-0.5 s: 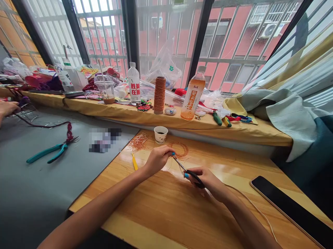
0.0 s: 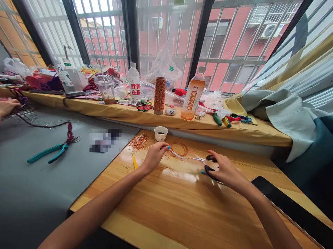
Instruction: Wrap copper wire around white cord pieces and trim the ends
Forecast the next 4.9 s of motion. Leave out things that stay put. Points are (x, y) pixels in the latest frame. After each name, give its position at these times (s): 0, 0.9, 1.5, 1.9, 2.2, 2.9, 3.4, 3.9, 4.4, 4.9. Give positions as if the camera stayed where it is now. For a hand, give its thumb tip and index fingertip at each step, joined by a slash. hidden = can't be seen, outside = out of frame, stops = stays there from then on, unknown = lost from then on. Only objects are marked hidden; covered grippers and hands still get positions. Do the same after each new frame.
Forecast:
short white cord piece: (177, 154) (184, 163) (184, 162) (185, 161) (185, 164) stops
left hand: (168, 147)/(171, 147) (182, 163)/(184, 157) (179, 161)/(183, 159) (181, 162)/(182, 161) (180, 165)/(183, 164) (180, 167)/(184, 165) (181, 166)/(186, 168) (182, 166)/(183, 169) (182, 166)/(185, 164) (183, 166)/(185, 170)
right hand: (206, 169)/(204, 153) (187, 166)/(185, 176) (189, 166)/(183, 166) (193, 166)/(185, 161) (193, 169)/(185, 164) (193, 169)/(186, 164) (193, 169)/(186, 165) (191, 171)/(183, 166) (191, 165)/(186, 166) (190, 167)/(184, 167)

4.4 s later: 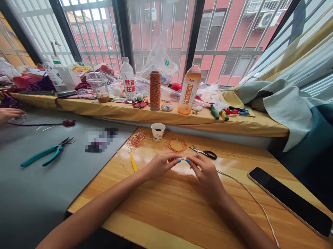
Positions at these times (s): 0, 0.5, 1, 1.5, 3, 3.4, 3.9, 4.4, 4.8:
left hand: (180, 161)/(183, 159) (181, 162)/(183, 165) (180, 158)/(181, 165) (179, 157)/(182, 157) (178, 159)/(181, 160) (179, 161)/(183, 162) stops
right hand: (188, 160)/(184, 161) (188, 163)/(182, 163) (187, 163)/(181, 163) (188, 163)/(183, 159) (186, 164)/(181, 162) (186, 164)/(180, 162) (186, 167)/(181, 166) (186, 168)/(180, 168) (188, 167)/(183, 169)

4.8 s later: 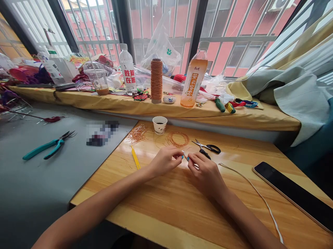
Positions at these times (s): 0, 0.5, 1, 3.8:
short white cord piece: (185, 156) (185, 159) (174, 164) (173, 167)
left hand: (181, 157)/(185, 159) (181, 158)/(186, 161) (179, 153)/(182, 154) (158, 146)/(158, 146)
right hand: (192, 161)/(186, 164) (190, 158)/(185, 159) (184, 161)/(184, 149) unknown

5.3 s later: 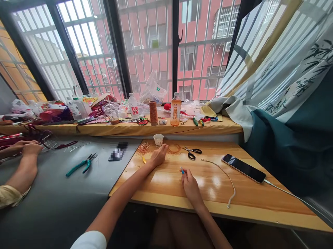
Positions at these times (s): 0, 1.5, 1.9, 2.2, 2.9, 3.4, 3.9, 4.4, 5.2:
left hand: (164, 152)/(168, 146) (170, 163)/(179, 159) (169, 161)/(179, 156) (169, 161)/(179, 155) (171, 162)/(180, 155) (173, 165)/(180, 157) (177, 165)/(177, 157) (170, 161)/(173, 160) (173, 164)/(174, 163)
right hand: (184, 171)/(180, 171) (180, 167)/(175, 156) (178, 164)/(175, 159) (179, 163)/(176, 159) (180, 160)/(178, 155) (181, 159)/(178, 157) (175, 159)/(176, 155) stops

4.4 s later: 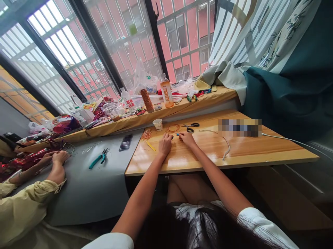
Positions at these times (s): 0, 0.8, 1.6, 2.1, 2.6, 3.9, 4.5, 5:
short white cord piece: (175, 136) (177, 138) (176, 139) (180, 137) (177, 139) hidden (182, 136) (177, 138)
left hand: (171, 139)/(173, 137) (174, 140)/(175, 140) (173, 138)/(175, 137) (177, 140)/(179, 140) (173, 139)/(176, 138) (175, 139)/(179, 139) (180, 139)/(181, 140) (176, 139)/(177, 140)
right hand: (176, 135)/(176, 133) (177, 134)/(176, 133) (176, 141)/(176, 138) (179, 137)/(179, 134) (182, 139)/(178, 143) (185, 139)/(181, 141) (180, 137)/(181, 135) (178, 141)/(178, 139)

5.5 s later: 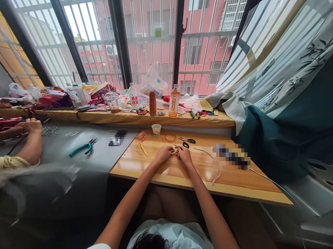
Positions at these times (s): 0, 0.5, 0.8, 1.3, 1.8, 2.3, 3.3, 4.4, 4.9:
short white cord piece: (175, 149) (171, 150) (175, 149) (172, 149) (175, 142) (172, 139) (175, 171) stops
long white cord: (217, 164) (217, 164) (217, 164) (217, 164) (217, 164) (217, 164) (211, 160) (196, 154) (193, 152)
left hand: (172, 150)/(173, 151) (170, 149)/(171, 150) (173, 149)/(173, 151) (171, 150)/(172, 150) (171, 145)/(173, 149) (171, 143)/(173, 147) (176, 149)/(178, 153) (177, 149)/(182, 149) (178, 150)/(180, 155)
right hand: (175, 148)/(175, 148) (174, 152)/(172, 154) (179, 148)/(175, 150) (176, 148)/(173, 151) (186, 140)/(179, 144) (175, 151)/(174, 154) (185, 151)/(183, 155) (181, 150)/(181, 154) (183, 149)/(180, 151)

